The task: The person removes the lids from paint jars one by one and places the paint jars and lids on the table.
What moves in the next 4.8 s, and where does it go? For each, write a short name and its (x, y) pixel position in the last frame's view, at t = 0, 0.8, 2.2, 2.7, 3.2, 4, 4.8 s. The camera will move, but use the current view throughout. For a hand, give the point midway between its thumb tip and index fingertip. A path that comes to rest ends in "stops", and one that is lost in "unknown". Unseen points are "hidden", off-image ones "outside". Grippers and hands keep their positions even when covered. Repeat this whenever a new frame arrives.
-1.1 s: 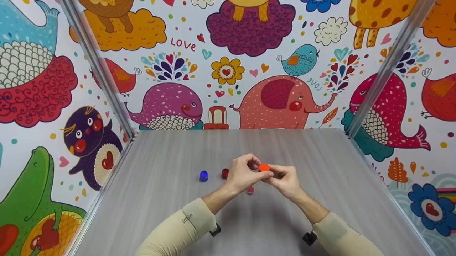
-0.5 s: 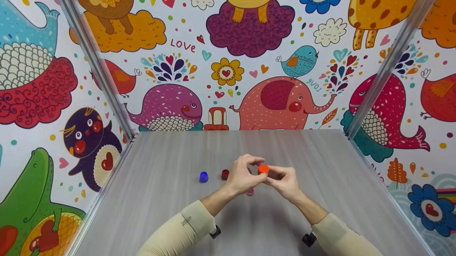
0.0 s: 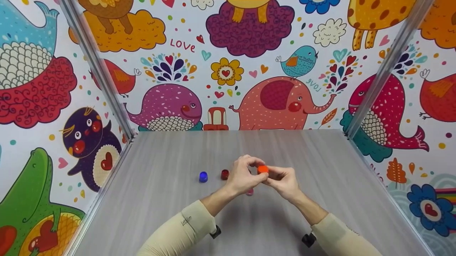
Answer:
orange jar lid: (263, 169) (262, 168) (262, 169) (261, 167) (261, 163) (252, 163) (256, 177)
small orange paint jar: (264, 174) (263, 173) (262, 174) (263, 173) (264, 173) (272, 174) (276, 170)
left hand: (266, 173) (265, 173) (265, 173) (265, 172) (264, 167) (257, 167) (259, 180)
right hand: (260, 177) (260, 177) (260, 177) (260, 177) (261, 177) (269, 180) (273, 176)

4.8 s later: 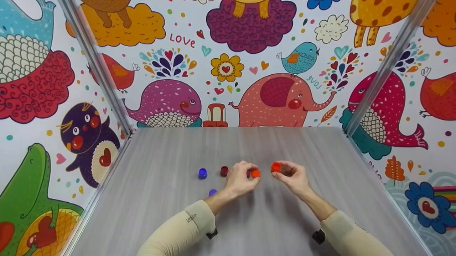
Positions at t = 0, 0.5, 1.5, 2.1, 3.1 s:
orange jar lid: (256, 174) (256, 178) (258, 187) (260, 188) (263, 188)
small orange paint jar: (276, 167) (276, 168) (268, 168) (266, 167) (262, 169)
left hand: (259, 177) (260, 182) (261, 191) stops
right hand: (273, 173) (274, 173) (267, 173) (264, 172) (261, 175)

